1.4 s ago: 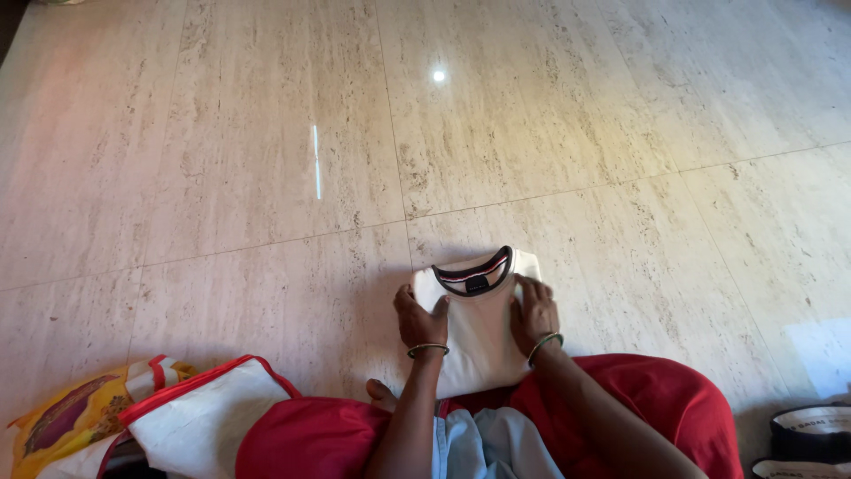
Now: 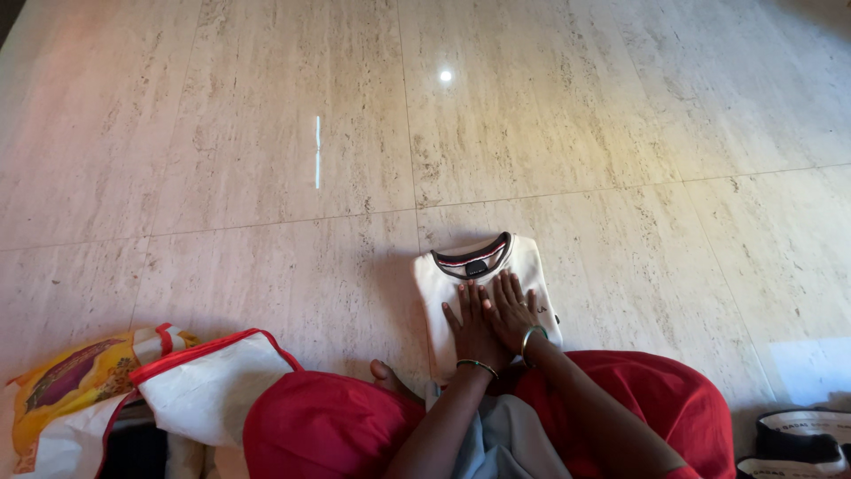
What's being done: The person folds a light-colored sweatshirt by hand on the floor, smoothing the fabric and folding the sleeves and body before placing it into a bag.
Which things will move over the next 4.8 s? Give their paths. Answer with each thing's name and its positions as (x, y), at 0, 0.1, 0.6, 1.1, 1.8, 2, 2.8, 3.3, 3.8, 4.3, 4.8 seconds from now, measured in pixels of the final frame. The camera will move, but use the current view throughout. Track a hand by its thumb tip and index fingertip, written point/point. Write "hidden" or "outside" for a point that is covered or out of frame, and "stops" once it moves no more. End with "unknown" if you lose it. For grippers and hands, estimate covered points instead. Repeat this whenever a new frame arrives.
white ZARA sweatshirt: (487, 310) (485, 309) (484, 310) (485, 305) (486, 306) (480, 309) (484, 317) (405, 332) outside outside outside
yellow and white bag with red trim: (146, 402) (146, 402) (146, 402) (146, 402) (146, 402) (146, 402) (146, 402) (146, 402) (146, 402) (146, 402) outside
left hand: (511, 322)/(480, 283) (519, 328)/(481, 284) (515, 328)/(481, 287) (470, 287)/(437, 261) (440, 301)/(409, 298) (440, 322)/(421, 332) (468, 328)/(469, 320) (338, 385)/(350, 348) outside outside (73, 461)/(73, 454)
right hand: (487, 306)/(501, 277) (485, 288)/(503, 259) (491, 270)/(515, 241) (484, 292)/(506, 261) (485, 293)/(512, 263) (516, 299)/(552, 281) (522, 325)/(508, 322) (445, 373)/(428, 346) outside outside/(196, 470) outside/(227, 449)

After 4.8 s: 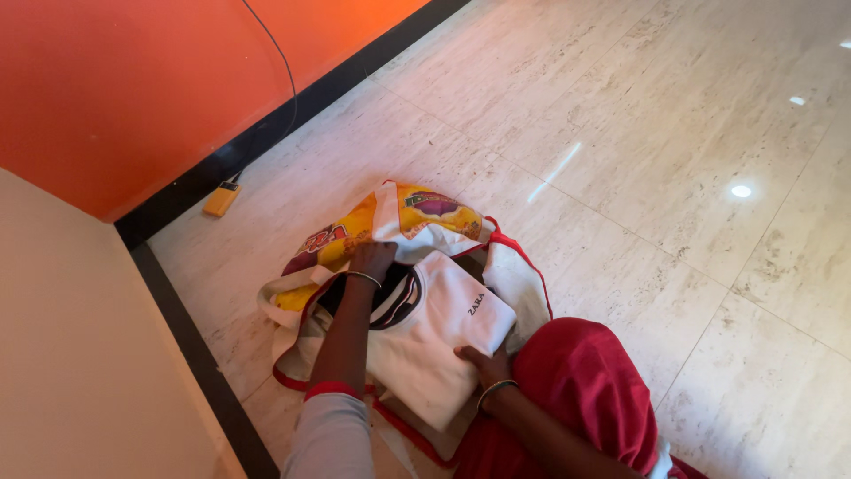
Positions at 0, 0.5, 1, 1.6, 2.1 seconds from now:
white ZARA sweatshirt: (428, 333) (408, 268) (411, 286) (386, 270) (400, 322)
yellow and white bag with red trim: (406, 303) (399, 289) (395, 290) (397, 295) (399, 286)
left hand: (386, 251)/(388, 247) (368, 170)/(361, 168) (375, 183)/(367, 184) (373, 184)/(366, 183) (389, 242)/(378, 236)
right hand: (460, 350)/(475, 331) (444, 286)/(452, 265) (435, 305)/(437, 298) (399, 288)/(401, 282) (413, 339)/(419, 336)

